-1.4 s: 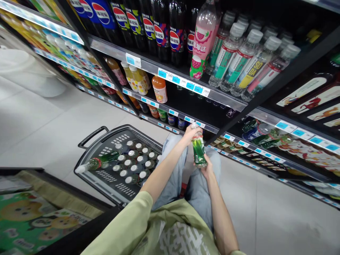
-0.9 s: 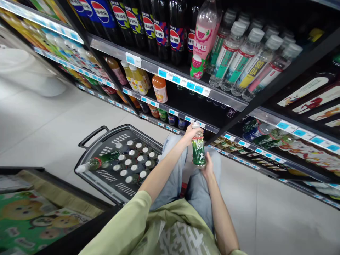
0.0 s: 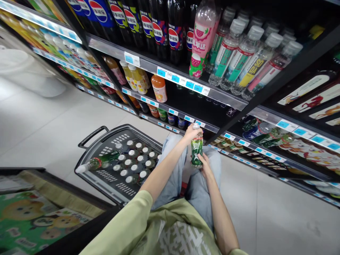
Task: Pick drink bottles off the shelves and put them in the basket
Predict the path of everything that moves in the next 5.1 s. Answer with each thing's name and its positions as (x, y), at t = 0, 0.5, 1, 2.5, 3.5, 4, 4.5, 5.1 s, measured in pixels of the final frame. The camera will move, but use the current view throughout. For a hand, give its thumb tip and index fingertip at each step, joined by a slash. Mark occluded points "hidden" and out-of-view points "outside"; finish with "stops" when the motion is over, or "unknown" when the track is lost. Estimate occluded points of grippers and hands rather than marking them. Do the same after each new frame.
right hand: (199, 153)/(196, 152) (203, 153)/(196, 154) (191, 155)/(197, 151) (203, 150)/(194, 154) (194, 154)/(196, 153) (204, 150)/(194, 157) (199, 152)/(197, 155) (202, 152)/(195, 155)

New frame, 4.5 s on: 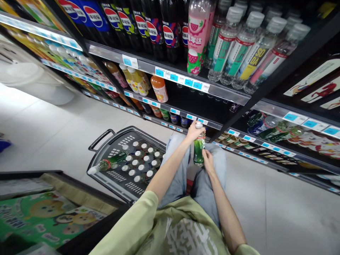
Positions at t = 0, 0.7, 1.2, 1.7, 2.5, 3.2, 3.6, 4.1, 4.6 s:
green-label tea bottle with white cap: (199, 147) (200, 149) (201, 147) (200, 148) (198, 152) (186, 183) (164, 186) (144, 168) (138, 182)
right hand: (202, 149)/(201, 153) (205, 150)/(199, 153) (202, 150)/(199, 151) (206, 147)/(199, 152) (200, 155)/(204, 152) (198, 166)/(195, 169) (205, 154)/(199, 157) (207, 153)/(208, 158) (206, 152)/(205, 153)

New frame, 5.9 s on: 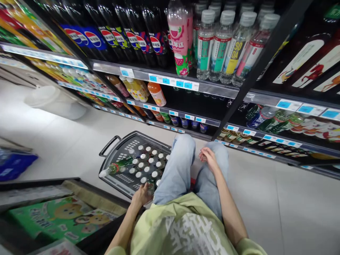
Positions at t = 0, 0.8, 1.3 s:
left hand: (151, 195)/(148, 186) (157, 166)/(157, 166) (188, 154)/(182, 139)

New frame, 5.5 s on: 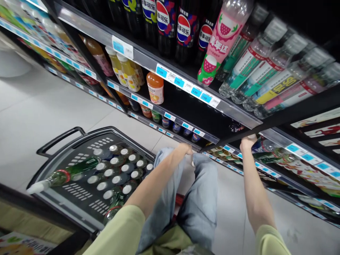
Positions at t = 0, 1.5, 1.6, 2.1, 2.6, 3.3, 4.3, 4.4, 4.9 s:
purple-label drink bottle with white cap: hidden (218, 182) (216, 180) (212, 176) (215, 174) (215, 172) (215, 171) (216, 171) (226, 182)
left hand: (189, 156)/(188, 155) (203, 181)/(205, 170) (203, 185)/(204, 172) (203, 200)/(205, 181) (201, 194)/(204, 176) (203, 187)/(203, 170) (203, 185)/(204, 170) (204, 185)/(204, 170) (221, 196)/(217, 184)
right hand: (245, 127)/(248, 128) (230, 182)/(227, 177) (228, 179)/(226, 177) (222, 159)/(220, 160) (226, 163)/(223, 163) (228, 162)/(224, 162) (229, 162)/(226, 163) (231, 163)/(228, 163) (247, 175)/(236, 171)

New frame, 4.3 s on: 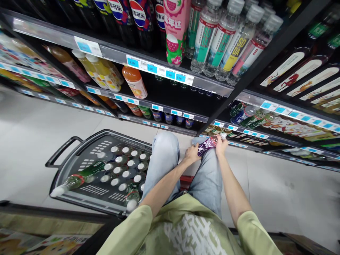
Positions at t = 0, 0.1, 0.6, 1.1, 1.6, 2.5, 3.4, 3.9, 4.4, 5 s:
purple-label drink bottle with white cap: (208, 145) (208, 144) (217, 150) (215, 149) (213, 148) (210, 147) (211, 151) stops
left hand: (200, 158)/(198, 147) (200, 158)/(199, 147) (214, 160)/(210, 153) (217, 169)/(214, 164) (215, 169)/(211, 155) (211, 167)/(206, 150) unknown
right hand: (218, 134)/(216, 136) (219, 134)/(218, 136) (233, 140)/(225, 139) (227, 138)/(217, 136) (222, 137)/(213, 136) (217, 136)/(207, 138) (223, 137)/(214, 136) (223, 137)/(215, 136) (221, 137)/(214, 136) (223, 138)/(217, 138)

